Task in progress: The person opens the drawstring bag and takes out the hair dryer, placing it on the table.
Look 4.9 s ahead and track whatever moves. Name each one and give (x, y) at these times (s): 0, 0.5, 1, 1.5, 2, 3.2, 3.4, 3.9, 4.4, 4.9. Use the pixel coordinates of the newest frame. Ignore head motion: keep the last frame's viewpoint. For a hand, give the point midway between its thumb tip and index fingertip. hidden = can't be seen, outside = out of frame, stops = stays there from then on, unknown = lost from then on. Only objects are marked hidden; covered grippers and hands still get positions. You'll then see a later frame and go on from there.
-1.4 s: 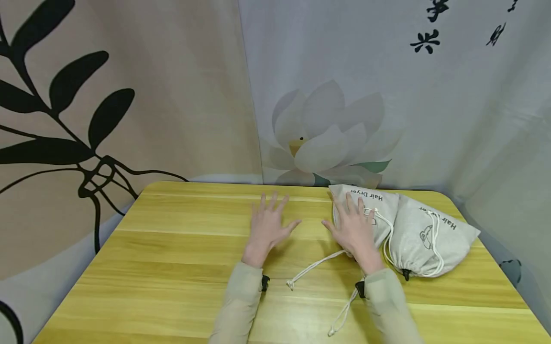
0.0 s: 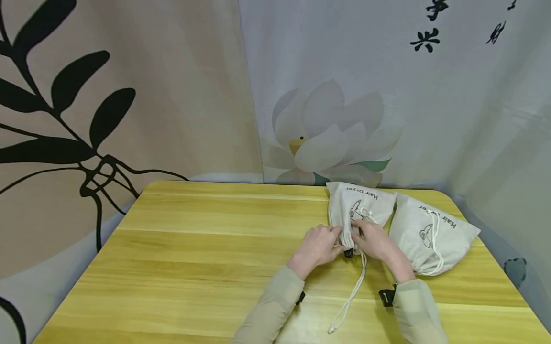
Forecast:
beige drawstring hair dryer bag: (357, 214) (341, 212) (327, 210) (310, 209) (302, 208) stops
left hand: (337, 238) (325, 239) (314, 239) (302, 241) (294, 241) (291, 239) (291, 238) (287, 235) (283, 237) (280, 233)
right hand: (346, 227) (332, 234) (319, 237) (306, 237) (298, 236) (307, 236) (307, 235) stops

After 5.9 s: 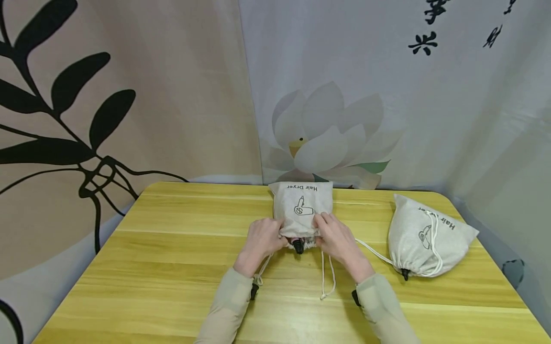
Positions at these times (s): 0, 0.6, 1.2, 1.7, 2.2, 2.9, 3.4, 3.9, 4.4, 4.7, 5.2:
left hand: (277, 235) (269, 234) (263, 234) (260, 233) (260, 233) (267, 233) (271, 229) (282, 232) (283, 233) (281, 233) (275, 232)
right hand: (313, 233) (319, 232) (323, 231) (326, 235) (326, 236) (292, 232) (286, 221) (285, 215) (285, 217) (294, 209) (331, 194)

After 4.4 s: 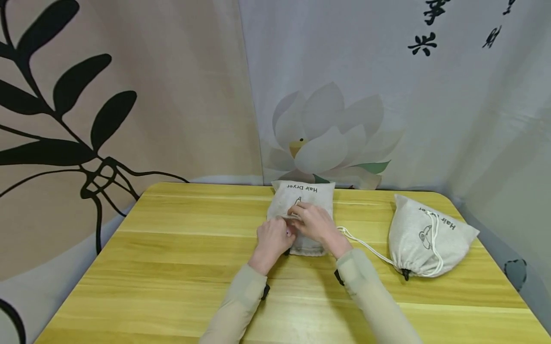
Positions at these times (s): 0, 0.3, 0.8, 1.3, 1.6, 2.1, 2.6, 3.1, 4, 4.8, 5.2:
beige drawstring hair dryer bag: (301, 215) (301, 215) (301, 218) (302, 223) (303, 225) (303, 225) (305, 226) stops
pink hair dryer with black cord: (288, 233) (288, 232) (283, 233) (278, 235) (277, 235) (276, 236) (276, 237) (273, 239) stops
left hand: (284, 233) (281, 233) (276, 233) (273, 235) (272, 234) (271, 237) (271, 241) (267, 239) stops
right hand: (286, 218) (295, 209) (331, 195) (338, 197) (337, 202) (340, 202) (343, 203) (346, 203) (314, 190) (297, 194) (300, 191)

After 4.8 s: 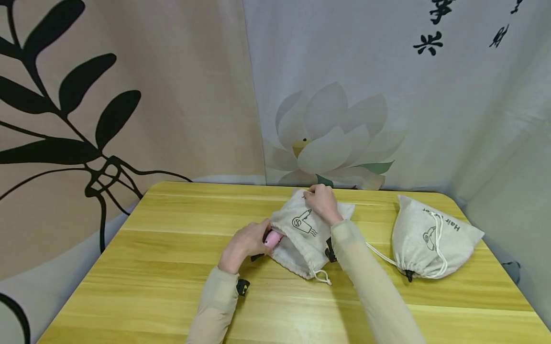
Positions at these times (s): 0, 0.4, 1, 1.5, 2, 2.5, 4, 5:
pink hair dryer with black cord: (274, 238) (273, 236) (274, 234) (272, 233) (270, 235) (270, 235) (262, 235) (263, 234)
left hand: (268, 240) (267, 239) (266, 237) (262, 237) (264, 233) (264, 235) (256, 238) (256, 237)
right hand: (300, 194) (303, 191) (313, 187) (324, 186) (328, 200) (347, 220) (347, 212) (317, 196)

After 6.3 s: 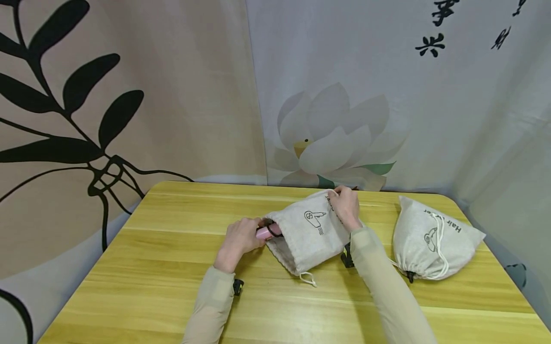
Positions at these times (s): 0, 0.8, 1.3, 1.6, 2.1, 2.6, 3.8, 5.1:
right hand: (326, 192) (336, 191) (335, 194) (323, 198) (311, 214) (312, 216) (312, 216) (323, 230)

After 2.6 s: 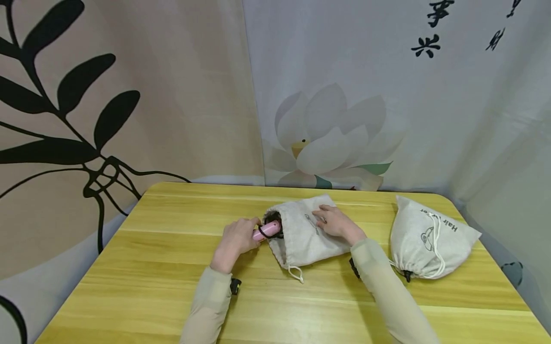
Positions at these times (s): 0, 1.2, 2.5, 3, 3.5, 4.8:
right hand: (309, 216) (309, 216) (321, 230) (321, 228) (320, 228) (307, 213)

